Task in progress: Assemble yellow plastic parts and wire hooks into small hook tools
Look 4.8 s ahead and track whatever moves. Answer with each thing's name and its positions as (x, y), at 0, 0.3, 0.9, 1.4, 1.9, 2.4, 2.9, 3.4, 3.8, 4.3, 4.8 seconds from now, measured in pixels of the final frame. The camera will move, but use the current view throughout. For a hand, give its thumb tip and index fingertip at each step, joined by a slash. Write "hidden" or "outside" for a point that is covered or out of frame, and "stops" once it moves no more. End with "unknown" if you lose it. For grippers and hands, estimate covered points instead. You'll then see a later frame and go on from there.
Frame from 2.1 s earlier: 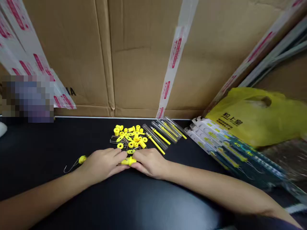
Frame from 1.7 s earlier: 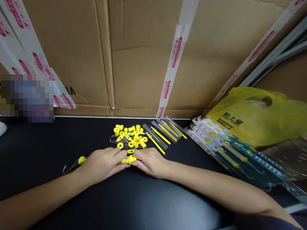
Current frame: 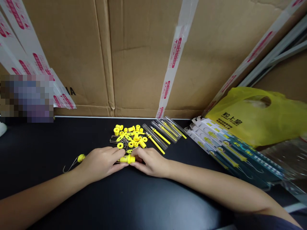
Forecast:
right hand: (131, 165)/(132, 159) (130, 168)/(132, 157) (131, 163)/(136, 162) (133, 166)/(135, 159) (132, 161)/(138, 163) (133, 159)/(137, 161) (132, 164)/(137, 160) (132, 161)/(136, 161) (132, 163)/(136, 161) (132, 161)/(137, 164) (132, 165)/(135, 160)

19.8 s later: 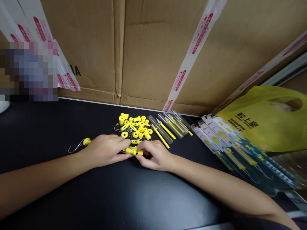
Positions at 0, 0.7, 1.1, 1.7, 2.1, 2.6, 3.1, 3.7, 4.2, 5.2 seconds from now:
yellow plastic screw cap: (141, 153) (140, 152) (140, 152) (141, 152) (143, 151) (136, 157) hidden hidden hidden hidden
left hand: (129, 153)/(124, 149) (130, 153)/(123, 150) (129, 153)/(123, 150) (129, 153)/(123, 150) (130, 153)/(123, 149) (128, 145)/(123, 142) (129, 145)/(124, 140) (130, 150)/(123, 147) (129, 152)/(123, 151) (129, 152)/(132, 142)
right hand: (137, 156)/(138, 153) (138, 156)/(138, 153) (138, 157)/(138, 153) (138, 156)/(138, 153) (140, 156)/(138, 152) (135, 163)/(133, 159) (137, 151)/(132, 148) (142, 147)/(136, 145) (133, 158)/(136, 149) (134, 159)/(135, 149)

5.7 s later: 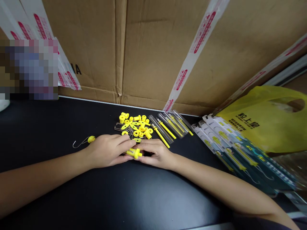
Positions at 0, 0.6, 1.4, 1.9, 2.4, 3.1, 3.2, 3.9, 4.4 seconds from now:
metal wire loop handle: (139, 148) (139, 149) (138, 152) (137, 153) (135, 152) (133, 160) (133, 156) (134, 157) (133, 160)
right hand: (136, 159)/(133, 152) (136, 158)/(133, 149) (135, 162)/(136, 154) (135, 164)/(136, 150) (136, 157)/(136, 156) (135, 163)/(139, 163) (135, 160)/(139, 161) (136, 160)/(135, 159) (136, 166)/(136, 163)

